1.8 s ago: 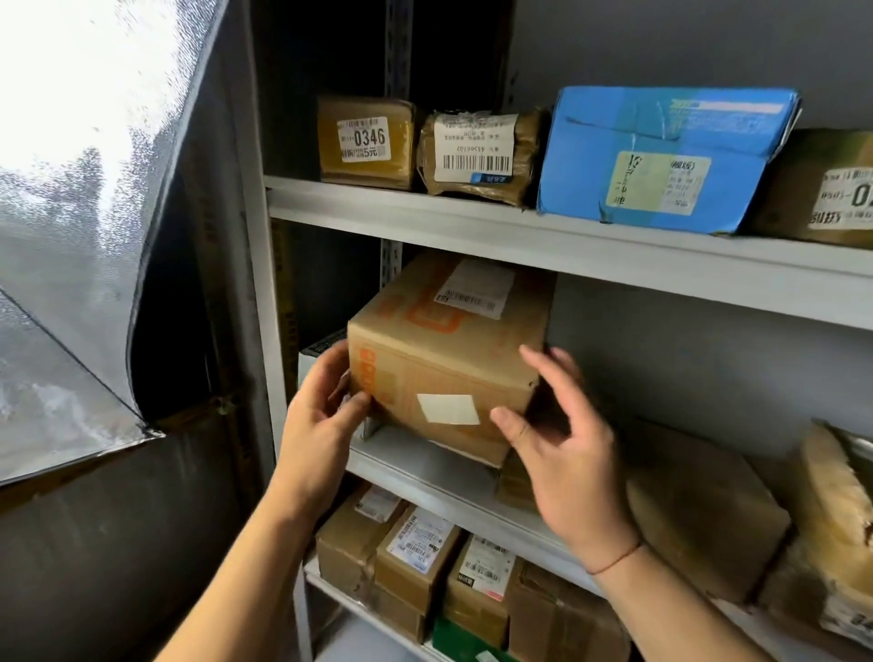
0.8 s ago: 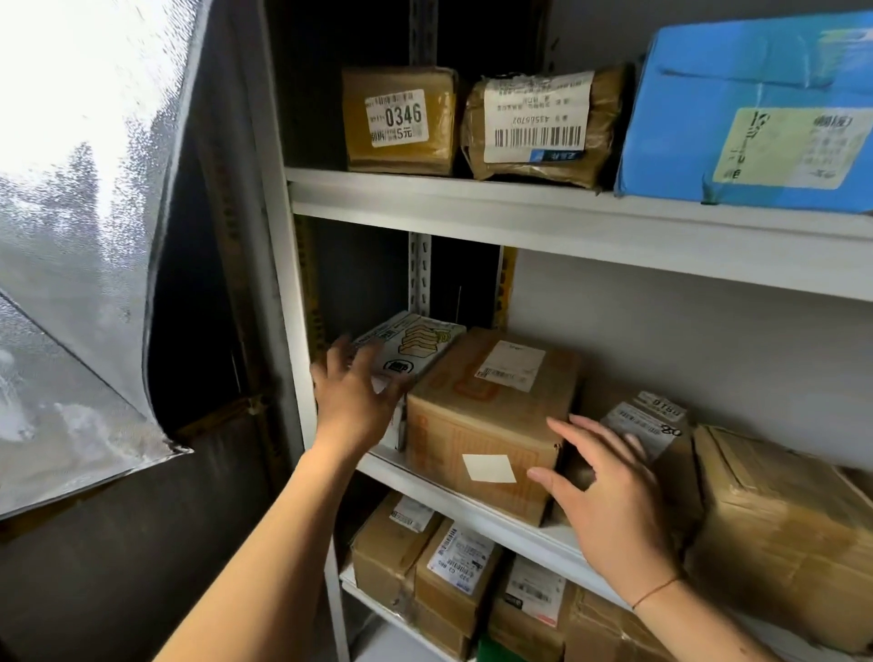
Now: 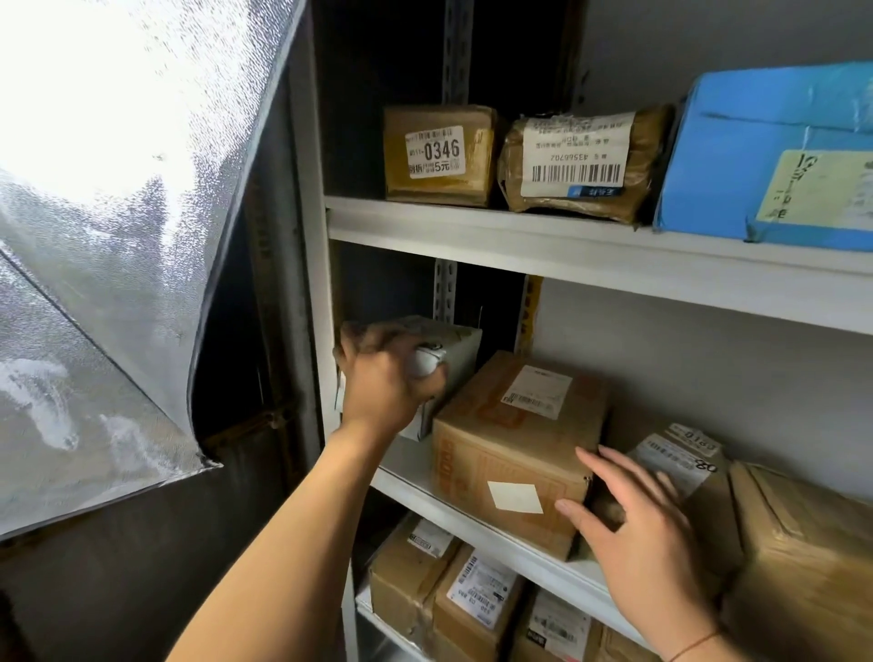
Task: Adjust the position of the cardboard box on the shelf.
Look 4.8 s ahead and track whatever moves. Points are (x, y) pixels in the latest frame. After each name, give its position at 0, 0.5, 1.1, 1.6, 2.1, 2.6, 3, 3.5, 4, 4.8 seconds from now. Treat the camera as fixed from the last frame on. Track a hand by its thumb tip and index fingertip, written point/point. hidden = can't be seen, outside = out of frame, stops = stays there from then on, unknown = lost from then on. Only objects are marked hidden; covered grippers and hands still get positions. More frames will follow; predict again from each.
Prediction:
brown cardboard box with orange print: (518, 448) (518, 448) (518, 448) (518, 448) (518, 448) (518, 448) (518, 448) (518, 448) (518, 448) (416, 446)
white box with toast picture: (423, 366) (481, 396) (429, 437) (467, 524) (438, 617) (454, 559) (498, 503) (447, 394) (494, 363) (427, 342)
left hand: (442, 368)/(422, 347) (452, 389)/(409, 369) (300, 460)/(342, 446) (346, 512)/(389, 516) unknown
right hand: (561, 508)/(576, 453) (543, 481)/(555, 462) (468, 495)/(493, 432) (513, 578)/(541, 458) outside outside/(502, 642) (563, 480)/(550, 440) (481, 474)/(503, 380) (516, 410)/(542, 359) (435, 440)/(467, 360)

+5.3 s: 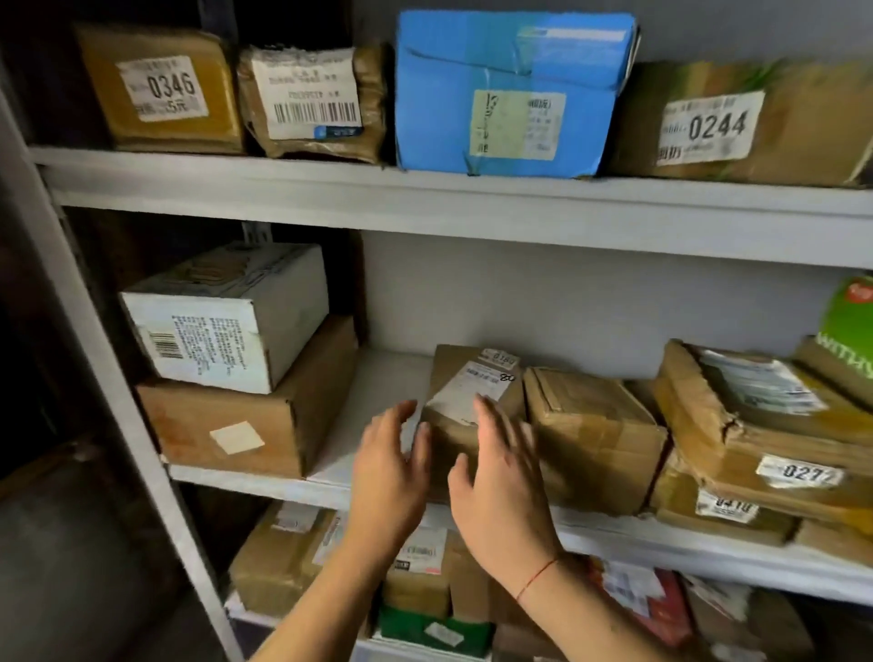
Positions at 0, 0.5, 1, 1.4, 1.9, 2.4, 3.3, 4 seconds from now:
flat brown box labeled 0180: (471, 407) (453, 414) (435, 403) (431, 376) (422, 398) (365, 414) (383, 425) (383, 425)
taped brown box with handwritten label: (593, 437) (593, 437) (593, 437) (593, 437) (593, 437) (593, 437) (603, 440) (517, 395)
left hand: (425, 426)/(415, 404) (411, 429)/(405, 421) (348, 431)/(367, 395) (405, 394)/(412, 346) (380, 457)/(369, 428) (321, 434)/(311, 443) (546, 457)/(549, 422) (477, 454)/(481, 445)
right hand: (462, 446)/(479, 384) (463, 473)/(473, 436) (501, 402)/(489, 390) (505, 404)/(455, 407) (458, 453)/(485, 412) (398, 427)/(415, 404) (598, 481)/(632, 416) (539, 389)/(542, 346)

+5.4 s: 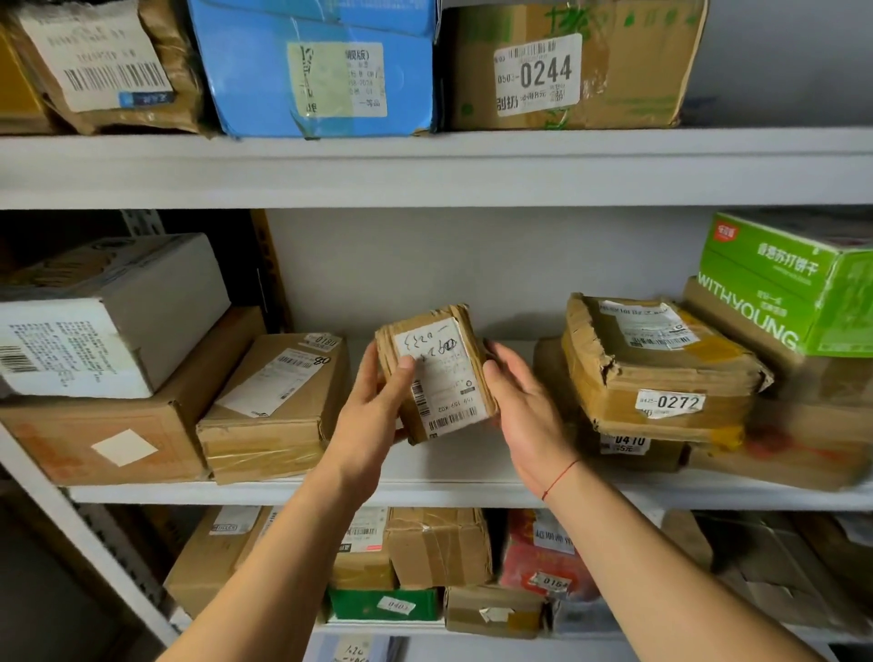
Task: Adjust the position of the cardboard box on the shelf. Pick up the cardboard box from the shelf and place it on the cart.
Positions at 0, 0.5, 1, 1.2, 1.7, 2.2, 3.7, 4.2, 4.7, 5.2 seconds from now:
taped brown box with handwritten label: (436, 374) (430, 388) (439, 348) (400, 302) (249, 348) stops
crumpled box with yellow tape: (662, 366) (662, 366) (662, 366) (662, 366) (662, 366) (662, 366) (528, 351) (464, 403) (490, 344) (464, 353)
left hand: (409, 356)/(393, 335) (386, 362)/(403, 370) (408, 368)/(406, 344) (348, 355)/(329, 296) (188, 396)/(160, 369) (360, 390)/(350, 372) (507, 385)/(487, 341) (395, 333)/(423, 342) (459, 363)/(443, 330) (419, 371)/(423, 334)
right hand: (482, 366)/(479, 342) (456, 340)/(450, 333) (470, 376)/(487, 348) (444, 359)/(460, 343) (305, 392)/(309, 376) (408, 399)/(412, 366) (611, 426)/(614, 394) (552, 363)/(522, 368) (523, 393)/(535, 357) (521, 392)/(527, 352)

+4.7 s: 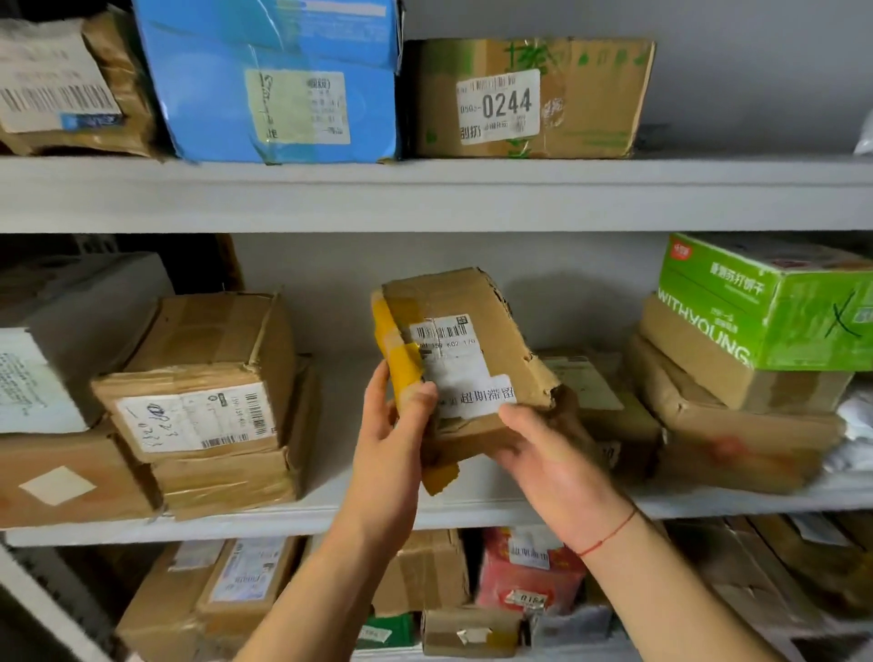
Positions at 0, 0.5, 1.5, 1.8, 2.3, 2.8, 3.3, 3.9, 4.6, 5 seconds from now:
crumpled box with yellow tape: (461, 362) (434, 372) outside hidden hidden hidden hidden hidden hidden hidden
left hand: (428, 386)/(412, 353) (389, 394)/(392, 356) unknown
right hand: (493, 414)/(505, 376) (491, 413)/(497, 371) outside unknown

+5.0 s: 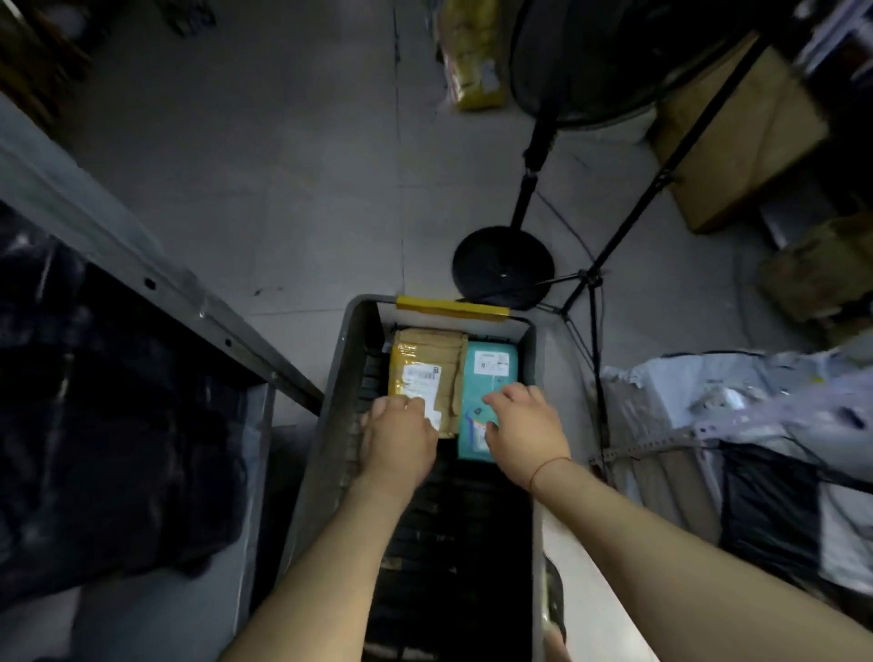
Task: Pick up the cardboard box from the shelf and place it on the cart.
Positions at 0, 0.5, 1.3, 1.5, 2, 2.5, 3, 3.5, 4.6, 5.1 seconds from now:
left hand: (424, 416)/(419, 408) outside unknown
right hand: (487, 419)/(485, 399) outside unknown

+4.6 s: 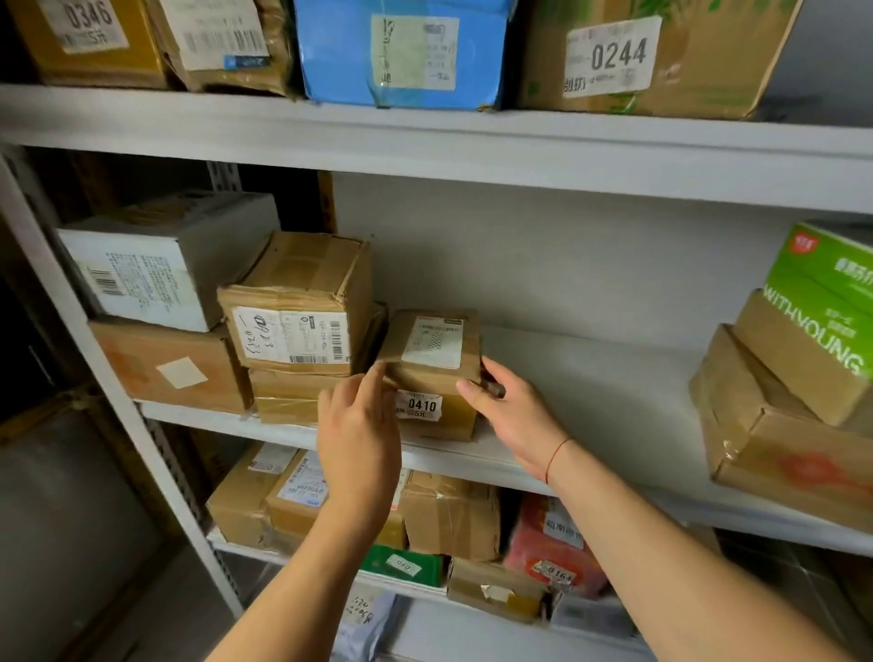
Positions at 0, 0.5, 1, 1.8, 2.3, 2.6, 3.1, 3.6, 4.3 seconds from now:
green cracker box: (823, 300) (823, 300) (823, 300) (861, 359) (744, 487) (640, 450) (575, 380) (531, 365) outside
left hand: (385, 395)/(379, 366) (540, 397)/(528, 367) outside/(854, 288) outside (724, 433)/(685, 433) (657, 513)/(607, 467) (595, 461)/(566, 434) (530, 446)/(514, 399) unknown
right hand: (458, 381)/(474, 350) (604, 402)/(616, 371) outside outside outside (846, 384)/(801, 359) (667, 475)/(651, 414) (612, 448)/(607, 383) outside

